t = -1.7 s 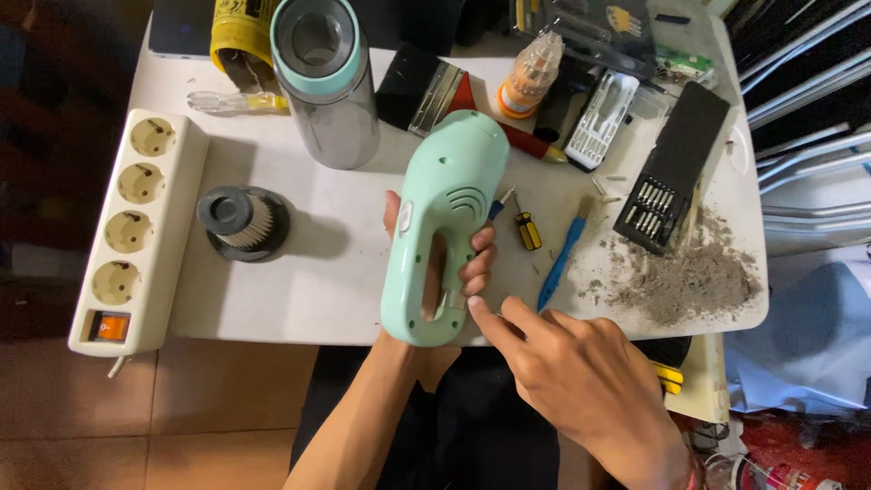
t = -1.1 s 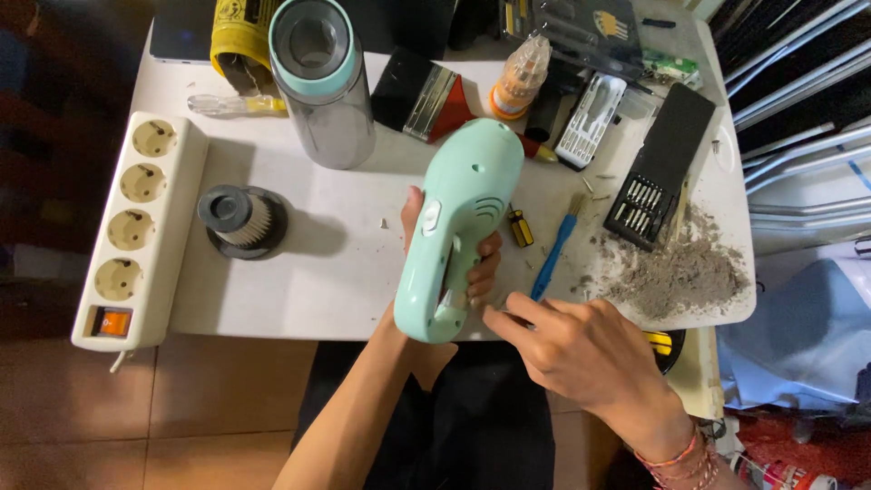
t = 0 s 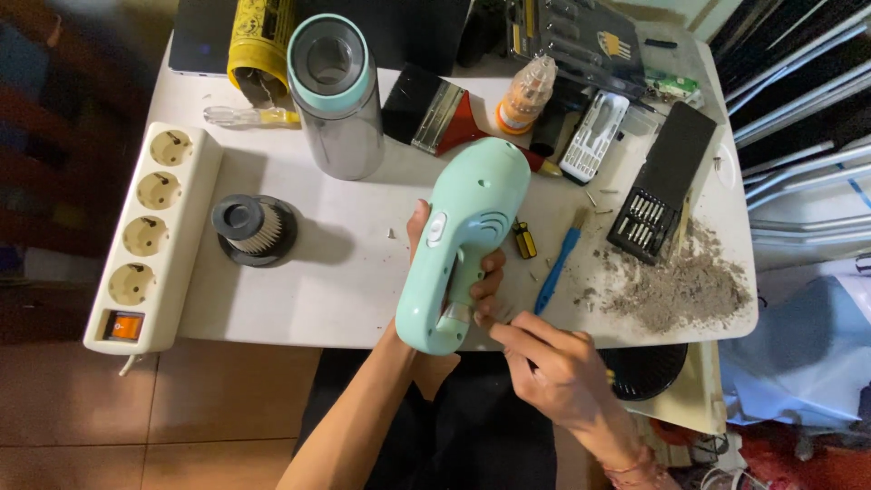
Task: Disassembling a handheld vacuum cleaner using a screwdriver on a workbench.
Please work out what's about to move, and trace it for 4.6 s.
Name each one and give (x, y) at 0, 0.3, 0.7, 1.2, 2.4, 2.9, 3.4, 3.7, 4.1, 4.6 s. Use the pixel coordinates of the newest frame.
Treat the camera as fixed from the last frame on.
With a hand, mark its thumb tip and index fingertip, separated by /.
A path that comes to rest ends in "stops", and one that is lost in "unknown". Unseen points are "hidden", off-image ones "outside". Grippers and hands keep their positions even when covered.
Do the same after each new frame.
mint green handheld vacuum body: (463, 238) (452, 234) (461, 239) (453, 236) (460, 239) (445, 231) (440, 231) (439, 231) (458, 226) (479, 225)
long screwdriver with yellow and black handle: (547, 350) (525, 355) (553, 336) (543, 343) (551, 331) (532, 341) (509, 359) (509, 358) (531, 352) (566, 345)
left hand: (411, 203)/(496, 236) (394, 204)/(486, 229) (411, 204)/(497, 236) (397, 205)/(487, 231) (414, 200)/(496, 237) (389, 200)/(476, 228) (386, 200)/(479, 219) (385, 198)/(480, 222) (415, 201)/(481, 235) (502, 254)/(494, 230)
right hand: (507, 341)/(495, 330) (495, 327)/(484, 309) (520, 343)/(500, 326) (507, 346)/(486, 331) (513, 341)/(495, 327) (492, 333)/(472, 314) (480, 325)/(467, 304) (478, 323)/(466, 302) (499, 343)/(494, 311) (564, 324)/(548, 295)

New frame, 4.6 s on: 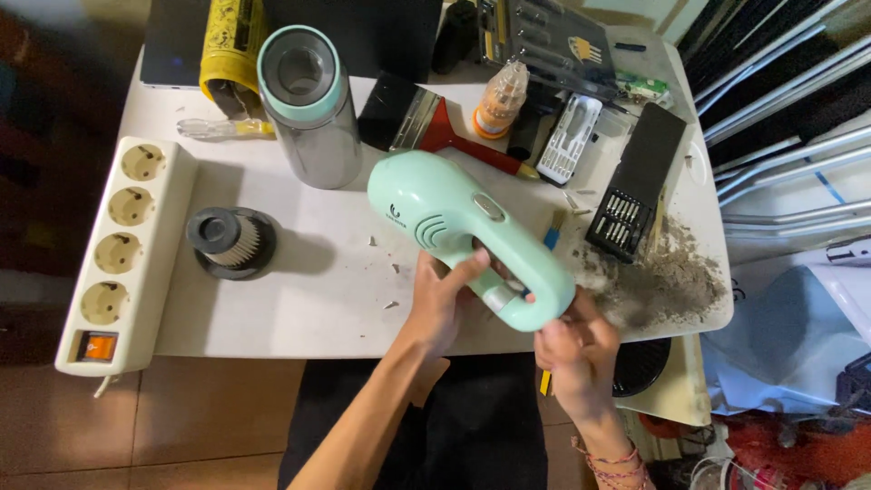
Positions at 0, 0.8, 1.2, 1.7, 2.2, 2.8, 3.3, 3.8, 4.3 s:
mint green handheld vacuum body: (463, 231) (407, 217) (416, 233) (414, 226) (411, 225) (406, 228) (409, 223) (404, 223) (400, 236)
long screwdriver with yellow and black handle: (551, 347) (564, 317) (532, 310) (534, 309) (526, 309) (530, 308) (532, 308) (526, 314) (511, 294)
left hand: (486, 259)/(479, 236) (452, 237)/(451, 231) (457, 251)/(453, 237) (452, 244)/(453, 233) (448, 243)/(444, 234) (445, 245)/(437, 236) (444, 246)/(436, 233) (442, 244)/(441, 239) (437, 249)/(428, 239)
right hand: (548, 327)/(532, 299) (544, 274)/(537, 259) (504, 291)/(504, 265) (499, 295)/(491, 266) (496, 298)/(486, 267) (490, 291)/(488, 277) (497, 288)/(497, 278) (494, 292)/(495, 284) (486, 265)/(486, 261)

